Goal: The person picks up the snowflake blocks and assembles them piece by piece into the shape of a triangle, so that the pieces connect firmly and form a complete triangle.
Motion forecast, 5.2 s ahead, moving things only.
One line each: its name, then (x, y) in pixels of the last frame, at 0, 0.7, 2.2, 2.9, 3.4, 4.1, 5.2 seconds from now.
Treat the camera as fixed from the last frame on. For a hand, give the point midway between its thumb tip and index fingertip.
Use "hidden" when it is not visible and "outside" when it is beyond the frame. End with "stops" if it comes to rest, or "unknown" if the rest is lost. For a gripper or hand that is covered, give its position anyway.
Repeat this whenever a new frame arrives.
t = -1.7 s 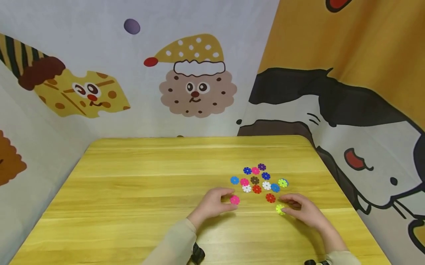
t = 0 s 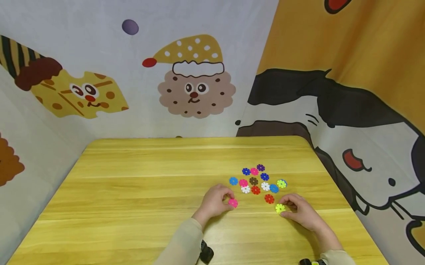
pink snowflake block: (233, 203) (229, 198) (215, 190) (212, 189) (210, 187) (203, 189) (201, 189)
yellow snowflake block: (280, 208) (269, 196) (223, 189) (220, 187) (218, 186) (211, 187) (209, 187)
left hand: (235, 205) (232, 200) (215, 190) (213, 188) (216, 188) (209, 190) (207, 191)
right hand: (281, 209) (271, 196) (227, 190) (224, 189) (222, 187) (263, 192) (270, 199)

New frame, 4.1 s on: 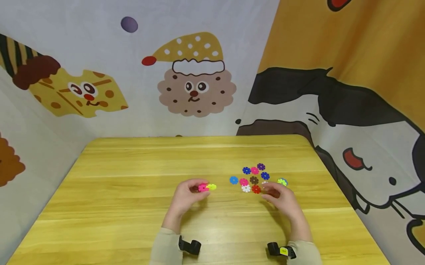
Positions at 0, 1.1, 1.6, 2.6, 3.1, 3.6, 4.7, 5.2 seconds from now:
red snowflake block: hidden (268, 197) (242, 190) (227, 186) (226, 186) (222, 187) (214, 187) (213, 187)
left hand: (209, 189) (207, 190) (211, 189) (216, 188) (217, 187) (222, 188) (212, 188) (212, 189)
right hand: (264, 191) (270, 198) (245, 189) (229, 185) (228, 185) (225, 186) (278, 186) (277, 188)

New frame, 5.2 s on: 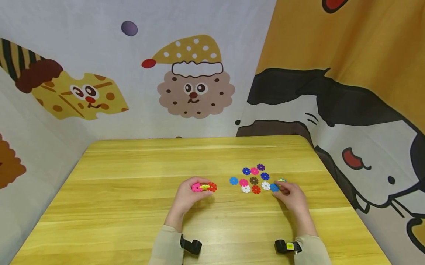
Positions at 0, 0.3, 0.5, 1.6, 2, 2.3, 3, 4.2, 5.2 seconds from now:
pink snowflake block: (197, 188) (197, 188) (197, 189) (201, 189) (201, 188) (200, 187) (200, 186) (195, 179) (193, 180)
light blue snowflake block: (274, 188) (274, 189) (275, 190) (233, 190) (226, 188) (224, 186) (222, 184) (217, 184) (215, 185)
right hand: (277, 189) (276, 190) (277, 190) (238, 189) (231, 188) (228, 187) (226, 184) (251, 185) (267, 187)

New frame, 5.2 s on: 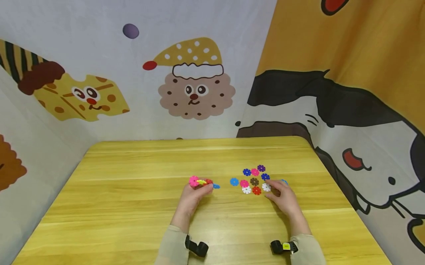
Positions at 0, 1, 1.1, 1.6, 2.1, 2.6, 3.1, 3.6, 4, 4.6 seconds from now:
pink snowflake block: (194, 181) (192, 181) (192, 181) (194, 182) (196, 183) (197, 184) (196, 184) (197, 181) (204, 168) (206, 165)
yellow snowflake block: (201, 182) (200, 181) (200, 181) (202, 182) (203, 183) (204, 184) (204, 184) (204, 182) (209, 172) (210, 171)
white snowflake block: (266, 187) (265, 192) (262, 190) (236, 189) (225, 190) (225, 191) (224, 190) (223, 192) (223, 189) (219, 190)
right hand: (268, 188) (268, 189) (266, 188) (240, 188) (229, 189) (228, 190) (227, 190) stops

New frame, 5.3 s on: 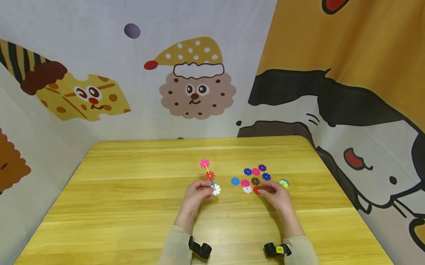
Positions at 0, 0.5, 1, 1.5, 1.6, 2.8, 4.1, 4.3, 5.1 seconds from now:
pink snowflake block: (205, 163) (205, 164) (205, 164) (206, 164) (206, 164) (210, 165) (216, 160) (213, 160) (209, 161)
yellow snowflake block: (207, 169) (208, 170) (208, 170) (209, 169) (209, 169) (212, 170) (217, 166) (214, 166) (210, 166)
red snowflake block: (256, 190) (257, 190) (257, 191) (256, 191) (255, 192) (224, 188) (225, 183) (222, 185) (221, 186)
right hand: (262, 188) (261, 190) (260, 191) (259, 191) (258, 191) (228, 189) (228, 185) (227, 185) (242, 184)

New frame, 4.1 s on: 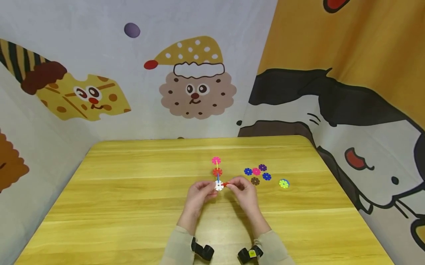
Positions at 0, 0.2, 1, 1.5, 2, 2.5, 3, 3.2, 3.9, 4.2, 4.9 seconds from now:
pink snowflake block: (216, 160) (214, 161) (210, 161) (208, 160) (207, 161) (207, 162) (208, 162) (208, 163) stops
yellow snowflake block: (217, 166) (214, 167) (211, 167) (210, 166) (209, 167) (209, 168) (209, 168) (210, 169) stops
red snowflake block: (218, 172) (215, 173) (212, 173) (210, 173) (209, 174) (209, 174) (210, 174) stops
light blue snowflake block: (218, 179) (216, 179) (212, 179) (211, 180) (210, 181) (210, 181) (210, 181) stops
white snowflake block: (219, 185) (216, 187) (213, 187) (212, 187) (211, 189) (211, 188) (211, 188) (212, 189) stops
yellow snowflake block: (284, 184) (284, 184) (284, 184) (284, 184) (284, 184) (284, 184) (273, 184) (259, 186) (230, 188) stops
right hand: (229, 185) (227, 186) (243, 185) (274, 182) (285, 183) (285, 186) (274, 185) (259, 186) (230, 190) stops

